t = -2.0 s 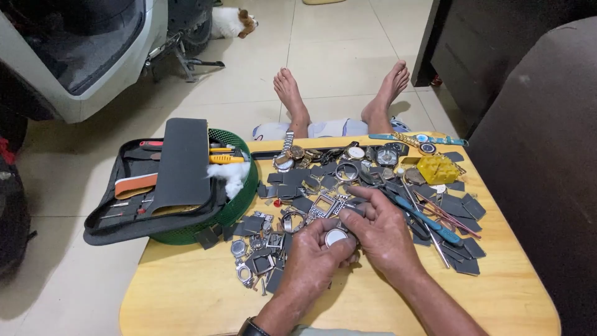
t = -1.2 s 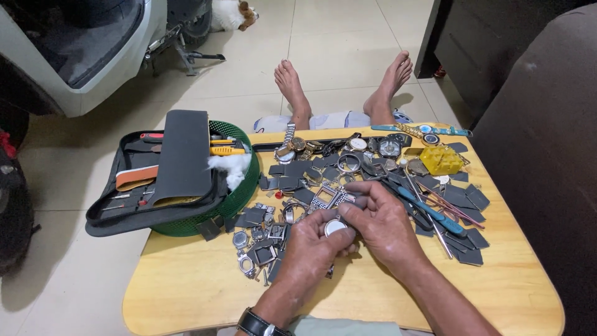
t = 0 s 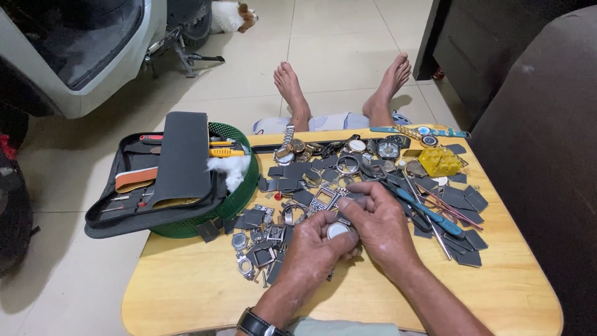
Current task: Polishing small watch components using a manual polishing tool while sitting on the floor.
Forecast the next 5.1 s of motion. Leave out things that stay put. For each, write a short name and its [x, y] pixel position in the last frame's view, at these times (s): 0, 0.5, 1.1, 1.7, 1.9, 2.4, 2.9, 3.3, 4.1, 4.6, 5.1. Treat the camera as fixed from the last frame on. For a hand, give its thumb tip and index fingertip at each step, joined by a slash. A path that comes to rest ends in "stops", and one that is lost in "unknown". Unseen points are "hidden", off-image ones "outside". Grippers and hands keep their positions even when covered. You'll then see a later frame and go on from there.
small dark gray sandpaper piece: [351, 203] [355, 200] [345, 215] [345, 217] [355, 205] [354, 205] [355, 203] [353, 207] [355, 202] [354, 206] [353, 208]
left hand: [354, 239]/[351, 225] [355, 240]/[354, 226] [352, 238]/[350, 220] [352, 238]/[349, 220] [356, 242]/[352, 227] [359, 246]/[353, 228] [357, 246]/[352, 232] [353, 239]/[351, 224] [355, 241]/[351, 225] [353, 234]/[355, 233] [344, 228]/[354, 236]

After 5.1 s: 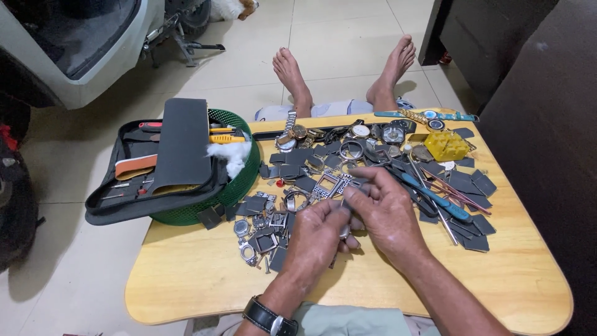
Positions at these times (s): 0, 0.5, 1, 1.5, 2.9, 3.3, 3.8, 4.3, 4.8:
silver metal-band wristwatch with white dial: [343, 227] [347, 220] [348, 218] [347, 219] [346, 220] [345, 219] [348, 218] [342, 223] [336, 217]
small dark gray sandpaper piece: [355, 192] [354, 191] [357, 189] [354, 193] [357, 188] [359, 186] [366, 184] [356, 193] [353, 190]
left hand: [347, 213]/[356, 221] [349, 214]/[358, 221] [350, 215]/[358, 226] [349, 213]/[356, 223] [347, 212]/[354, 223] [346, 210]/[356, 216] [349, 214]/[358, 219] [344, 210]/[357, 210] [346, 215]/[353, 203]
right hand: [348, 197]/[350, 174] [352, 188]/[353, 178] [353, 185]/[358, 175] [349, 193]/[356, 174] [349, 188]/[356, 177] [349, 191]/[360, 169] [358, 183]/[364, 171] [345, 200]/[349, 178] [345, 198]/[354, 178]

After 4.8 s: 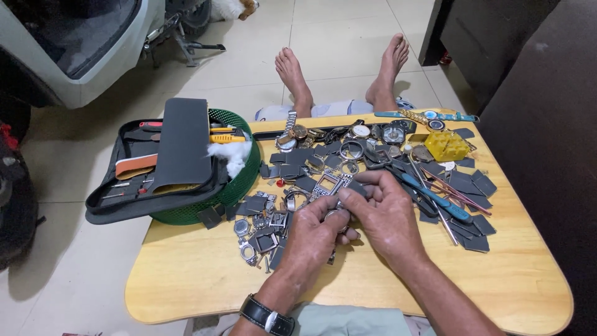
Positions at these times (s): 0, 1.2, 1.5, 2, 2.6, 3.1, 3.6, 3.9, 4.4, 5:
small dark gray sandpaper piece: [354, 190] [367, 185] [358, 191] [352, 198] [346, 204] [348, 200] stops
left hand: [346, 216]/[353, 203] [350, 219]/[349, 205] [352, 218]/[352, 211] [353, 225]/[348, 202] [349, 224]/[354, 207] [349, 225]/[348, 201] [349, 225]/[341, 201] [349, 227]/[347, 203] [348, 225]/[344, 202] [346, 225]/[341, 200]
right hand: [345, 198]/[355, 179] [353, 191]/[357, 178] [353, 191]/[353, 181] [353, 188]/[351, 184] [348, 196]/[347, 190] [353, 190]/[355, 186] [354, 189]/[358, 188] [354, 187]/[360, 188] [350, 190]/[356, 196] [355, 187]/[355, 185]

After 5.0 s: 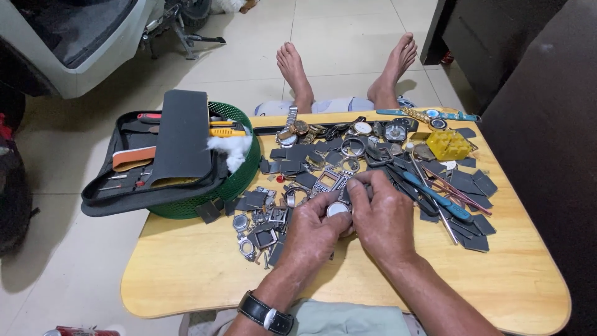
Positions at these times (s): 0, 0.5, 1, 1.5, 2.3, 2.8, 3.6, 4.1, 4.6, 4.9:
left hand: [346, 221]/[342, 196] [350, 221]/[346, 196] [347, 217]/[347, 196] [345, 216]/[349, 196] [345, 218]/[340, 196] [346, 220]/[345, 196] [352, 216]/[353, 200] [347, 217]/[353, 197] [348, 218]/[353, 196] [350, 219]/[355, 200]
right hand: [356, 182]/[356, 181] [351, 187]/[354, 183] [349, 189]/[352, 190] [343, 193]/[346, 193] [351, 185]/[355, 187] [353, 187]/[355, 186] [346, 192]/[347, 188] [342, 196]/[343, 194] stops

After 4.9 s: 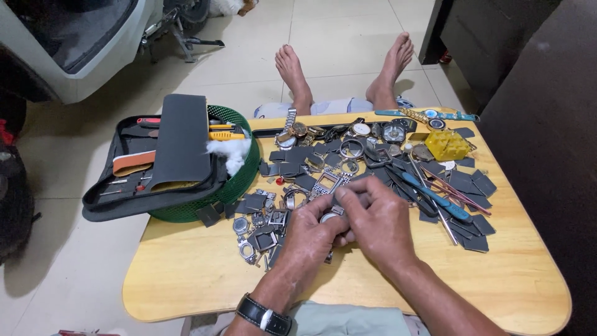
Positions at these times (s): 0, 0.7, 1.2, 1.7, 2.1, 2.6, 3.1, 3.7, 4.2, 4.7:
small dark gray sandpaper piece: [340, 199] [340, 198] [338, 200] [343, 199] [350, 189] [349, 189] [339, 195] [340, 195] [355, 185] [342, 191]
left hand: [349, 221]/[354, 203] [345, 218]/[347, 194] [347, 219]/[352, 197] [348, 220]/[352, 197] [345, 223]/[344, 192] [345, 223]/[346, 188] [347, 218]/[351, 191] [344, 224]/[346, 194] [352, 214]/[361, 212] [342, 203]/[351, 213]
right hand: [343, 196]/[343, 195] [340, 197]/[342, 197] [340, 199]/[342, 198] [346, 198]/[346, 196] [353, 189]/[354, 189] [352, 189]/[355, 188] [341, 194]/[349, 180] [338, 194]/[344, 183] [358, 180]/[361, 174] [339, 195]/[339, 180]

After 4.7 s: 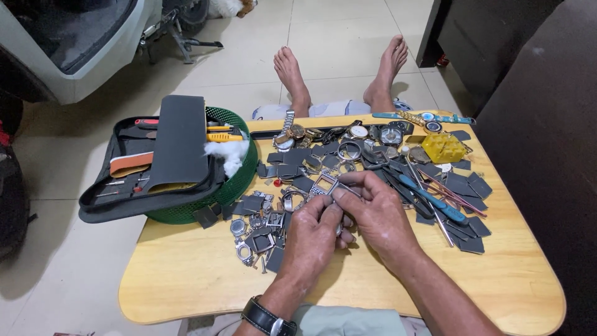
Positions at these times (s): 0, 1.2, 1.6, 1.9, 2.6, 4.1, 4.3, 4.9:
left hand: [341, 206]/[349, 216] [344, 212]/[353, 216] [337, 210]/[349, 213] [343, 218]/[348, 206] [341, 218]/[336, 195] [343, 221]/[321, 182] stops
right hand: [338, 198]/[338, 182] [341, 195]/[338, 174] [333, 200]/[324, 192] [336, 200]/[329, 183] [346, 189]/[347, 178] [338, 195]/[333, 188] [335, 202]/[337, 180] [339, 195]/[342, 175]

